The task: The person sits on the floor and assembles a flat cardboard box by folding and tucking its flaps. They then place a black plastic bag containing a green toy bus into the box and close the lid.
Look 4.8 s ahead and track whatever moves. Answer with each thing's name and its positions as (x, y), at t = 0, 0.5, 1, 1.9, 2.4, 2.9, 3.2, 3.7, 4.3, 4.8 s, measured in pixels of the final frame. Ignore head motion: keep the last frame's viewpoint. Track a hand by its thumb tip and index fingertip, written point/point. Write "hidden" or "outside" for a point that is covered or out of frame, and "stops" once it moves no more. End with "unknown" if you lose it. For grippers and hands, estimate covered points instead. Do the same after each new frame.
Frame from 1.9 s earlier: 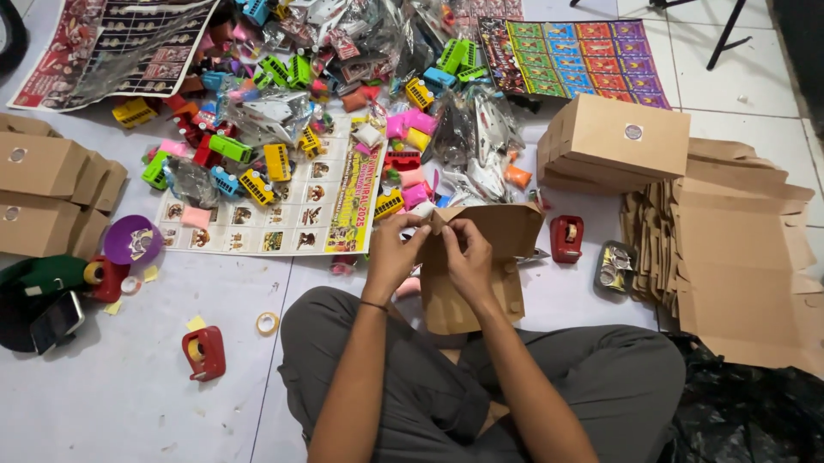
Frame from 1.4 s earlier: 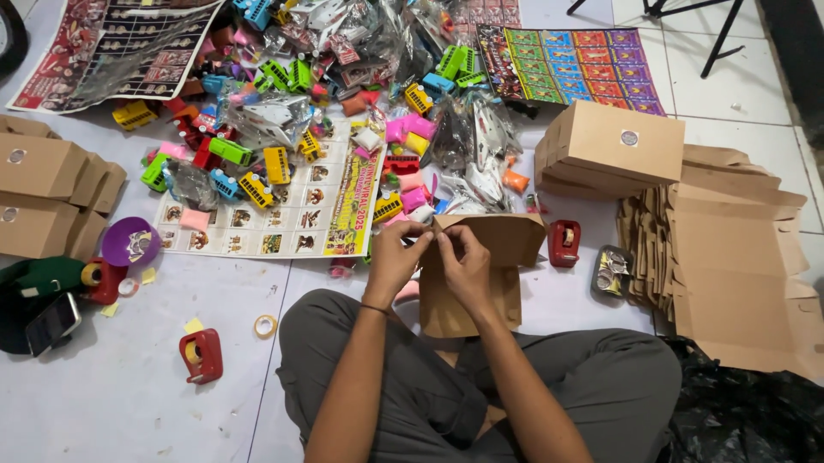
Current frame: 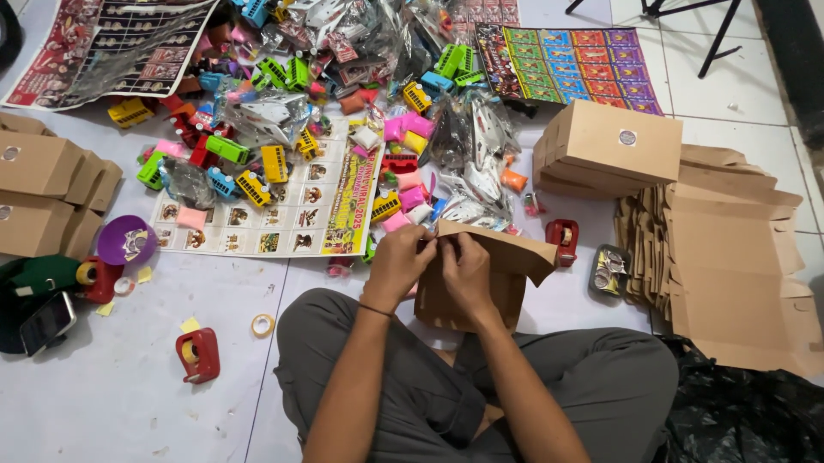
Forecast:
brown cardboard clamshell box: (482, 273) (480, 273) (467, 255) (488, 245) (492, 256) (486, 261) (483, 266) (481, 269) (490, 277) (489, 276)
left hand: (435, 244)/(433, 241) (433, 247)/(428, 217) (396, 222)/(397, 200) (432, 223)/(435, 209) (424, 215)/(410, 180) (418, 217)/(414, 185) (417, 217)/(415, 188) (417, 218)/(414, 186) (419, 229)/(442, 205) (418, 229)/(430, 191)
right hand: (445, 244)/(442, 242) (446, 244)/(440, 239) (537, 211)/(573, 193) (559, 214)/(545, 220) (562, 221)/(579, 186) (556, 215)/(553, 216) (565, 215)/(565, 257) (565, 221)/(559, 209) (572, 226)/(554, 214) (566, 226)/(548, 218)

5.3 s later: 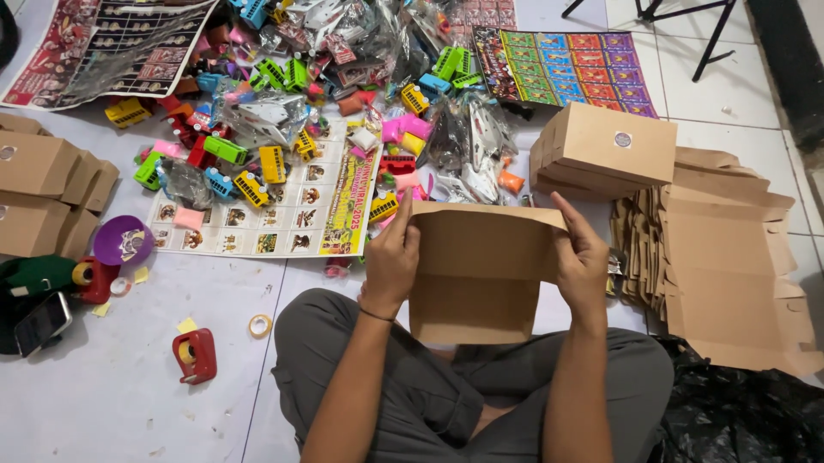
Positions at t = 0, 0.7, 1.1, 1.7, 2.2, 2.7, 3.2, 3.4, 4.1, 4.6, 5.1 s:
brown cardboard clamshell box: (480, 271) (497, 246) (478, 219) (457, 207) (451, 205) (455, 212) stops
left hand: (412, 224)/(411, 190) (432, 222)/(440, 230) (417, 213)/(421, 205) (391, 210)/(400, 214) (389, 206)/(396, 215) (391, 208)/(400, 219) (395, 209)/(402, 223) (394, 211)/(401, 223) (393, 215)/(398, 228) (394, 214)/(399, 222) (394, 211)/(401, 221)
right hand: (555, 228)/(553, 193) (577, 223)/(585, 194) (527, 257)/(521, 246) (592, 243)/(593, 242) (588, 258)/(590, 258) (562, 251)/(568, 257) (563, 250)/(566, 252) stops

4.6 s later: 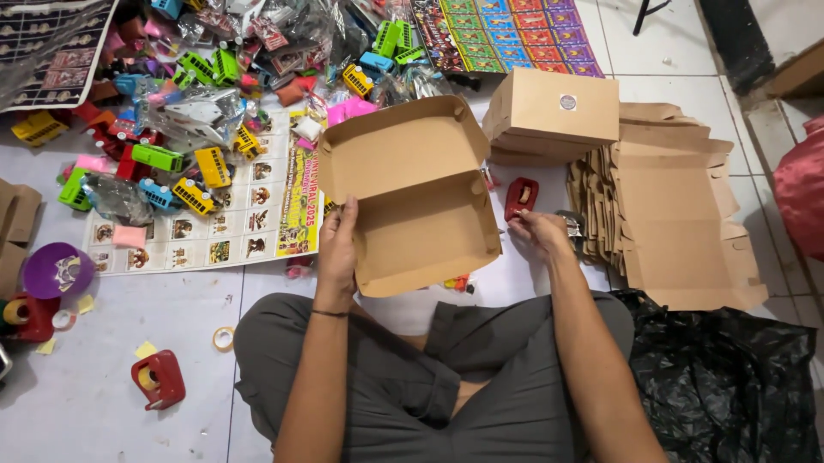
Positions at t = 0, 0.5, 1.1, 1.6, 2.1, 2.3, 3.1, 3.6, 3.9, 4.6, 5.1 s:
brown cardboard clamshell box: (409, 194) (408, 194) (411, 196) (414, 197) (416, 197) (416, 196) (415, 199) (415, 195) (406, 210) stops
left hand: (346, 201)/(354, 208) (345, 198)/(355, 207) (349, 196)/(359, 209) (352, 198)/(362, 208) (353, 197)/(361, 208) (353, 198)/(362, 209) (354, 198)/(363, 208) (353, 194)/(364, 205) (361, 207)/(364, 208) stops
right hand: (527, 211)/(525, 215) (525, 213)/(525, 218) (523, 217)/(525, 223) (524, 216)/(525, 223) (525, 215)/(529, 220) (524, 215)/(529, 220) (525, 217)/(528, 222) (525, 224)/(528, 227) (529, 223)/(533, 224) (538, 207)/(546, 203) (531, 216)/(542, 213)

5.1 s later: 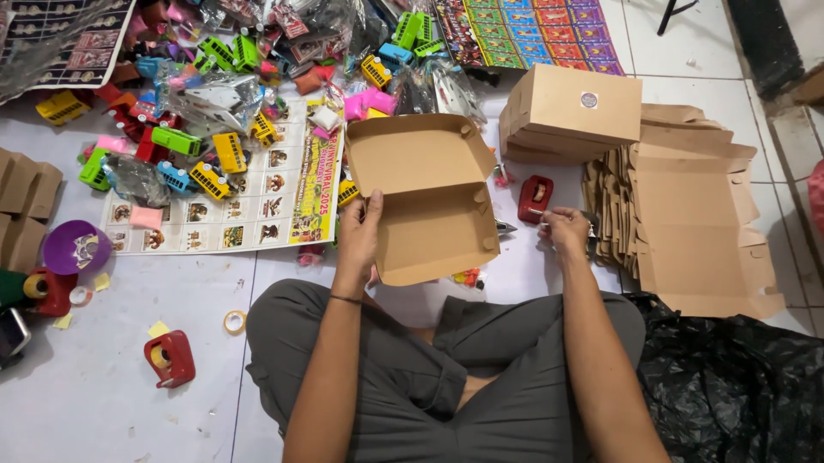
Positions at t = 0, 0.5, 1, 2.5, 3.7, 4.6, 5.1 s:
brown cardboard clamshell box: (424, 197) (400, 183) (451, 250) (441, 242) stops
small black plastic bag: hidden hidden hidden (583, 282) (469, 220) (436, 234) (430, 298)
left hand: (376, 194)/(377, 190) (352, 180)/(357, 206) (412, 246)/(411, 243) (488, 290)/(477, 261) (454, 268)/(436, 204) (414, 281)/(408, 246) (423, 342)/(421, 333)
right hand: (546, 213)/(557, 211) (543, 212)/(554, 216) (626, 253)/(631, 255) (593, 192)/(583, 212) (543, 204)/(504, 202) (452, 261)/(468, 247) (360, 231)/(366, 213)

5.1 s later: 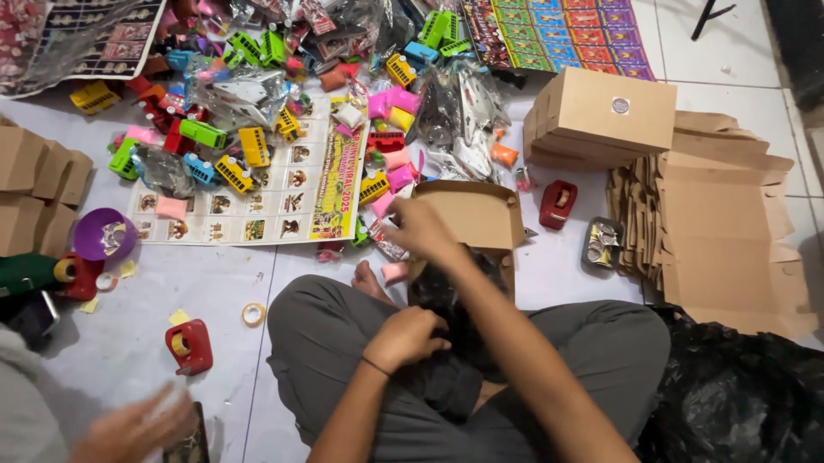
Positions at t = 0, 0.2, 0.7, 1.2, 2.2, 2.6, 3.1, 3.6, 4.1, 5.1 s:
small black plastic bag: (451, 302) (468, 308) (470, 311) (461, 293) (460, 217) (500, 229) (515, 244) (524, 245) (517, 241) (501, 204)
green toy bus: (360, 231) (364, 231) (372, 224) (453, 210) (471, 268) hidden hidden hidden hidden hidden
left hand: (443, 346)/(441, 336) (446, 347)/(435, 333) (443, 343)/(433, 334) (437, 278)/(438, 268) (453, 248)/(458, 231) (486, 299)/(495, 276) (498, 334)/(507, 314) (470, 218)/(436, 179) (480, 246)/(472, 218) (474, 213)/(465, 205)
right hand: (383, 233)/(389, 215) (355, 254)/(378, 233) (375, 246)/(390, 227) (457, 243)/(474, 211) (475, 278)/(462, 247) (496, 253)/(480, 239) (495, 269)/(480, 258) (521, 301)/(511, 294) (506, 257)/(500, 254) (489, 237)/(492, 225)

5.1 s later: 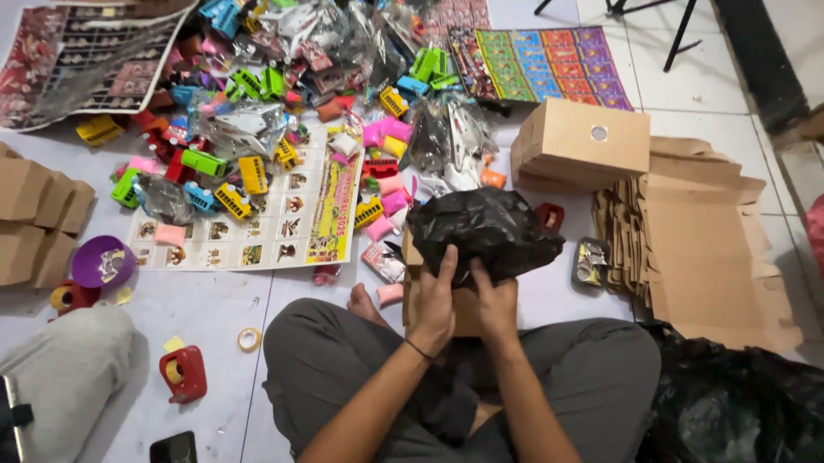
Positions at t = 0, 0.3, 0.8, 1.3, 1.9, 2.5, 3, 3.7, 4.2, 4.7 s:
small black plastic bag: (484, 234) (502, 232) (494, 226) (469, 226) (469, 240) (470, 271) (509, 231) (497, 234) (469, 219) (459, 217)
left hand: (458, 243)/(450, 235) (478, 278)/(465, 257) (472, 275)/(462, 258) (383, 241)/(415, 229) (418, 235)/(422, 232) (460, 221)/(458, 224) (497, 293)/(475, 297) (472, 284)/(468, 265) (466, 279)/(461, 253) (459, 279)/(451, 250)
right hand: (474, 266)/(477, 254) (531, 258)/(520, 256) (480, 279)/(484, 259) (493, 277)/(502, 252) (491, 281)/(491, 262) (480, 298)/(486, 268) (512, 266)/(524, 249) (477, 286)/(503, 252) (489, 278)/(492, 260) (479, 277)/(485, 256)

